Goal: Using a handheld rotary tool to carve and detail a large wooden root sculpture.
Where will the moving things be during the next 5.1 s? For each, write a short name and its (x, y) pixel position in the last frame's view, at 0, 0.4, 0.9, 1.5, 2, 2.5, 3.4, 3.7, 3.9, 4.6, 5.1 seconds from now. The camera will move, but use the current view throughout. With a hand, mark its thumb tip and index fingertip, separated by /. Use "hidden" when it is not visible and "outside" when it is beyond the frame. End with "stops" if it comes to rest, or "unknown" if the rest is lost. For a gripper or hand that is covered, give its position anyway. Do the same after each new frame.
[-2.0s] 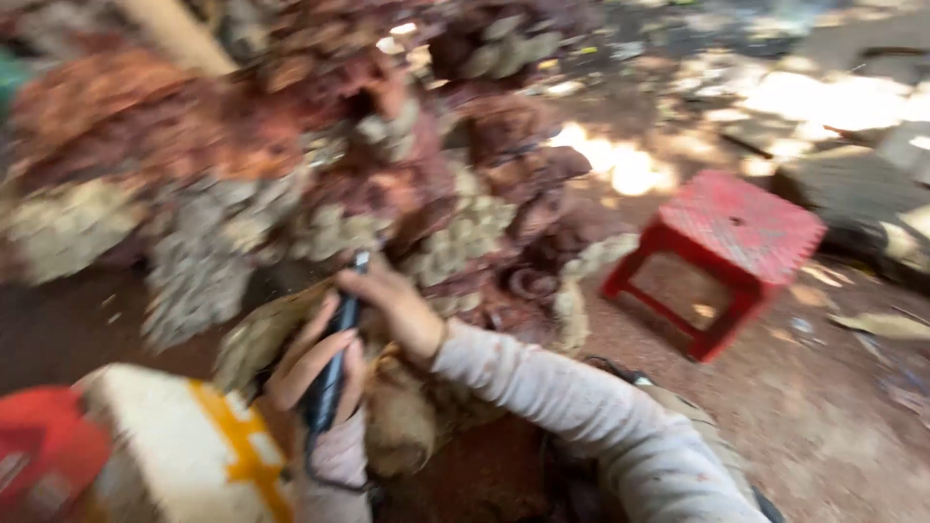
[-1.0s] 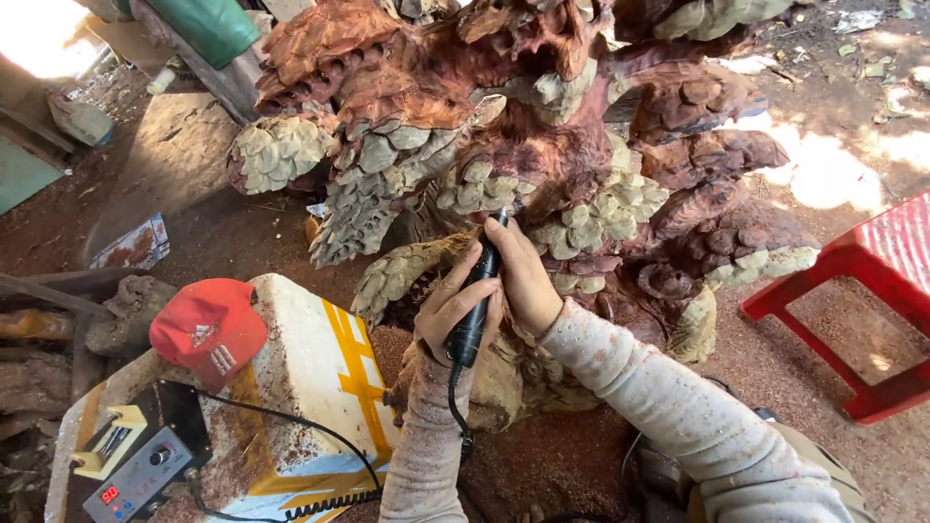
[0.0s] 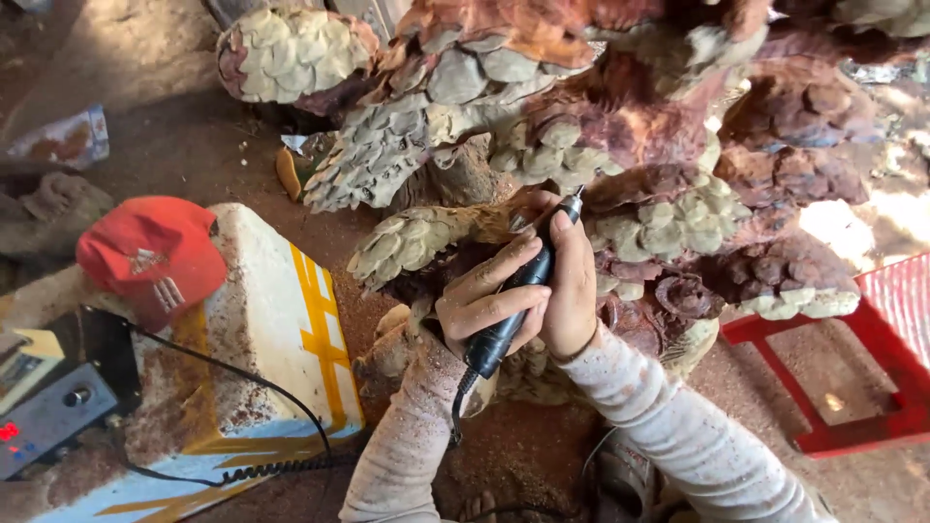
black handheld rotary carving tool: (523, 288) (520, 284) (519, 289) (512, 291) (506, 292) (502, 289) (498, 289) (503, 288) (501, 288) (511, 293) (513, 285)
left hand: (543, 295)/(554, 293) (545, 290)/(558, 290) (546, 295)/(556, 297) (537, 296)/(549, 296) (534, 295)/(548, 296) (527, 295)/(543, 294) (521, 294)/(535, 294) (525, 295)/(540, 294) (523, 295)/(537, 294) (539, 294)/(549, 290) (538, 288)/(550, 288)
right hand: (561, 215)/(529, 192) (564, 220)/(531, 206) (567, 216)/(531, 200) (555, 214)/(519, 197) (552, 215)/(518, 195) (548, 216)/(518, 196) (545, 215)/(518, 198) (544, 214)/(519, 196) (541, 217)/(517, 198) (536, 213)/(507, 191) (534, 211)/(501, 189)

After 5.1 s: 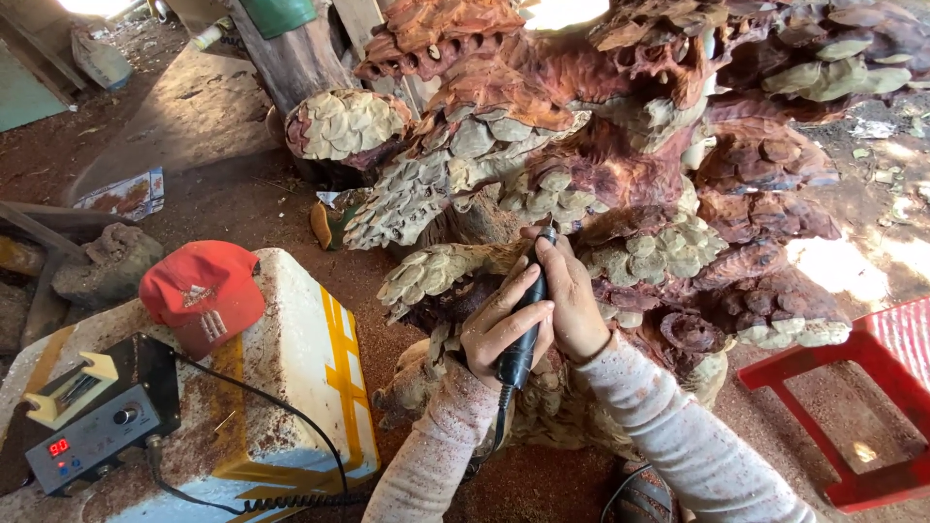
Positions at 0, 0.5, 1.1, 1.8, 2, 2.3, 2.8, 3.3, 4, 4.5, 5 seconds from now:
black handheld rotary carving tool: (529, 308) (517, 309) (500, 305) (490, 303) (488, 301) (492, 303) (486, 304) (488, 302) (497, 305) stops
left hand: (549, 305)/(558, 303) (538, 308)/(546, 306) (520, 306)/(529, 304) (513, 306)/(520, 307) (511, 307)/(517, 307) (513, 306)/(520, 306) (508, 307)/(515, 308) (509, 307)/(514, 308) (516, 308)/(523, 307) stops
right hand: (545, 250)/(518, 235) (536, 250)/(515, 237) (533, 248)/(514, 259) (527, 244)/(520, 273) (524, 247)/(522, 278) (526, 246)/(525, 279) (526, 250)/(524, 280) (526, 249)/(522, 277) (528, 246)/(527, 278) (520, 240)/(515, 271) (527, 240)/(513, 263)

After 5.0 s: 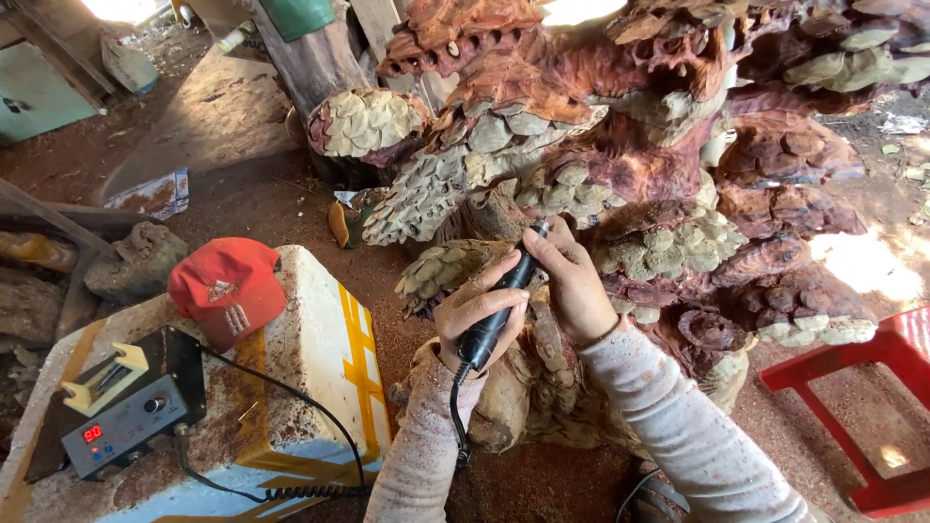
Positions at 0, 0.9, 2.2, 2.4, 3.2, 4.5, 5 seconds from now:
black handheld rotary carving tool: (504, 296) (533, 300) (546, 306) (544, 304) (542, 330) (639, 324) (630, 325)
left hand: (523, 297)/(532, 295) (554, 299)/(560, 297) (568, 301)/(575, 307) (566, 299)/(573, 310) (562, 325)/(568, 331) (640, 322)/(632, 312) (625, 326)/(617, 333)
right hand: (530, 231)/(517, 255) (551, 234)/(526, 222) (574, 239)/(547, 259) (571, 241)/(541, 253) (563, 269)/(533, 282) (624, 276)/(629, 293) (627, 293)/(619, 269)

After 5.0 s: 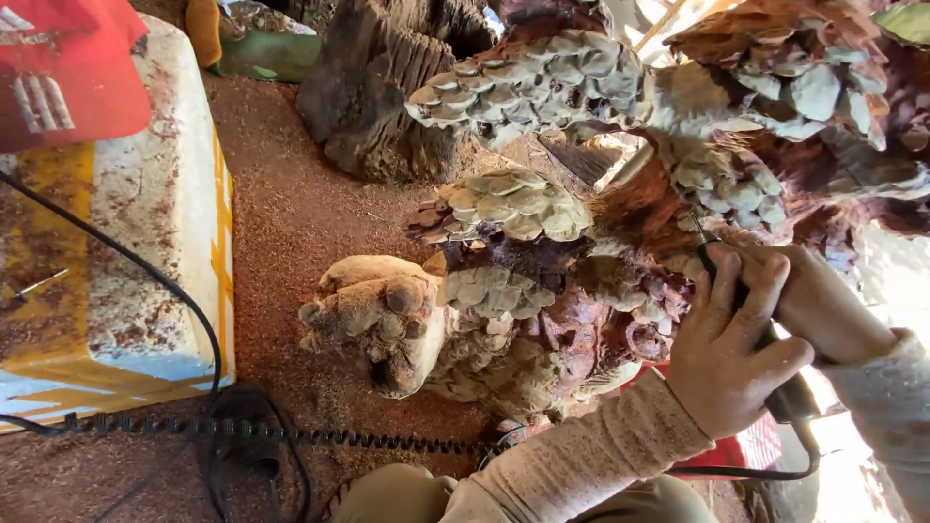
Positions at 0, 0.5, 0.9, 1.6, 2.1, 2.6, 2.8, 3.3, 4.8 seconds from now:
black handheld rotary carving tool: (756, 331) (757, 332) (758, 333) (758, 334) (763, 344) (765, 344) (763, 344) (763, 348) (741, 345)
left hand: (798, 343)/(788, 350) (802, 350)/(787, 349) (797, 354)/(786, 349) (802, 350)/(781, 351) (807, 364)/(789, 361) (808, 365)/(786, 369) (808, 364)/(785, 368) (809, 366)/(788, 372) (793, 359)/(769, 372)
right hand: (728, 285)/(711, 251) (718, 279)/(708, 271) (725, 286)/(708, 252) (737, 280)/(717, 259) (738, 277)/(719, 288) (741, 268)/(728, 301) (741, 270)/(736, 308) (743, 279)/(725, 294) (731, 278)/(725, 295)

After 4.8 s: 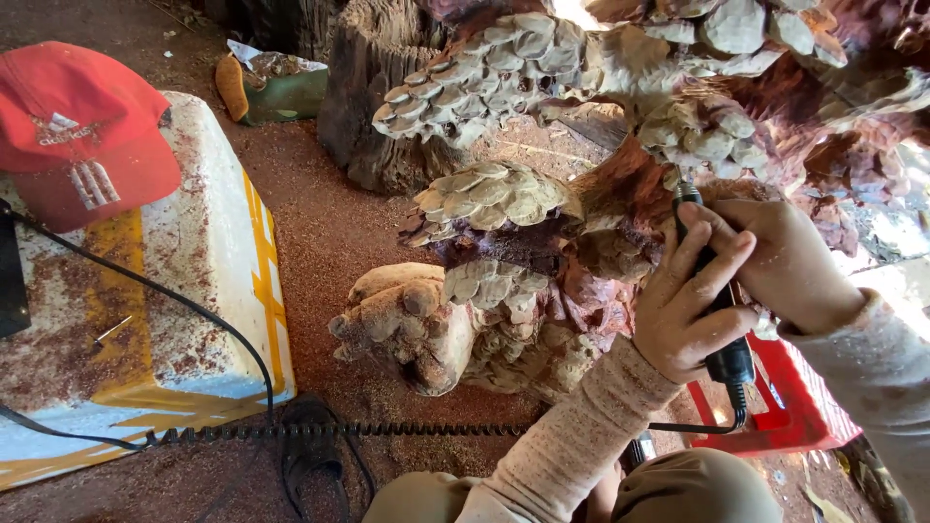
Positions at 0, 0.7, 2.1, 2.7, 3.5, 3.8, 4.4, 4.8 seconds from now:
black handheld rotary carving tool: (712, 291) (672, 363) (685, 448) (560, 359) (570, 343) stops
left hand: (765, 299)/(742, 315) (728, 377)/(709, 389) (582, 275)/(572, 266) (565, 351)/(546, 336) (582, 358)/(568, 316) (581, 355)/(564, 313) stops
right hand: (694, 223)/(693, 242) (661, 288)/(645, 297) (714, 369)/(684, 395) (572, 305)/(560, 329) (567, 295)/(562, 298) (569, 292)/(562, 283) (568, 293)/(559, 289) (570, 296)/(561, 301)

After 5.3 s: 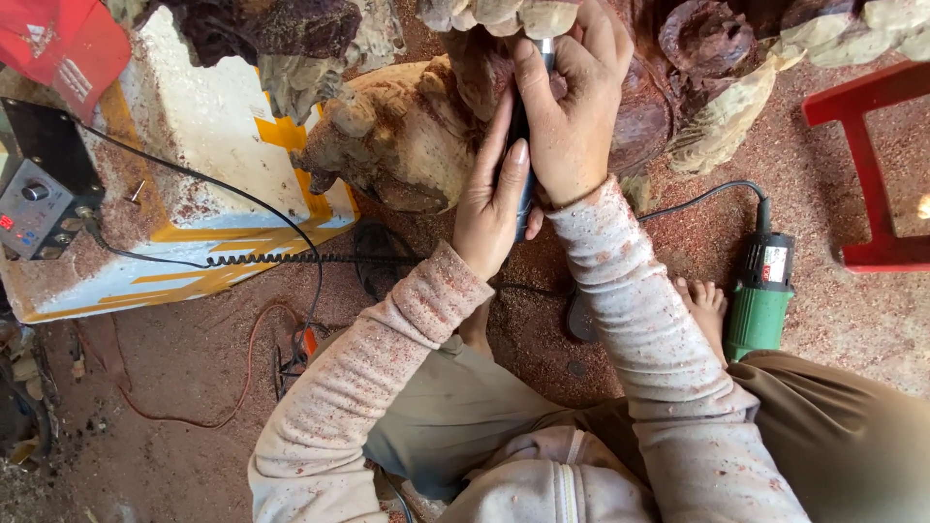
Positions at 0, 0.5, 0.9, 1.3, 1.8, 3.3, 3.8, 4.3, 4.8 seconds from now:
black handheld rotary carving tool: (525, 138) (530, 134) (528, 121) (515, 126) (523, 126) (463, 111) (466, 101) stops
left hand: (523, 152)/(513, 90) (530, 155)/(519, 93) (531, 136)/(520, 67) (519, 145)/(500, 78) (523, 150)/(507, 82) (470, 138)/(461, 82) (476, 123)/(474, 65) (471, 125)/(473, 69) (470, 129)/(472, 70)
right hand: (516, 53)/(520, 49) (528, 58)/(526, 69) (525, 26)/(524, 52) (504, 40)/(505, 43) (509, 43)/(511, 44) (486, 51)/(477, 65) (509, 51)/(496, 60) (518, 50)/(500, 78) (518, 49)/(491, 66)

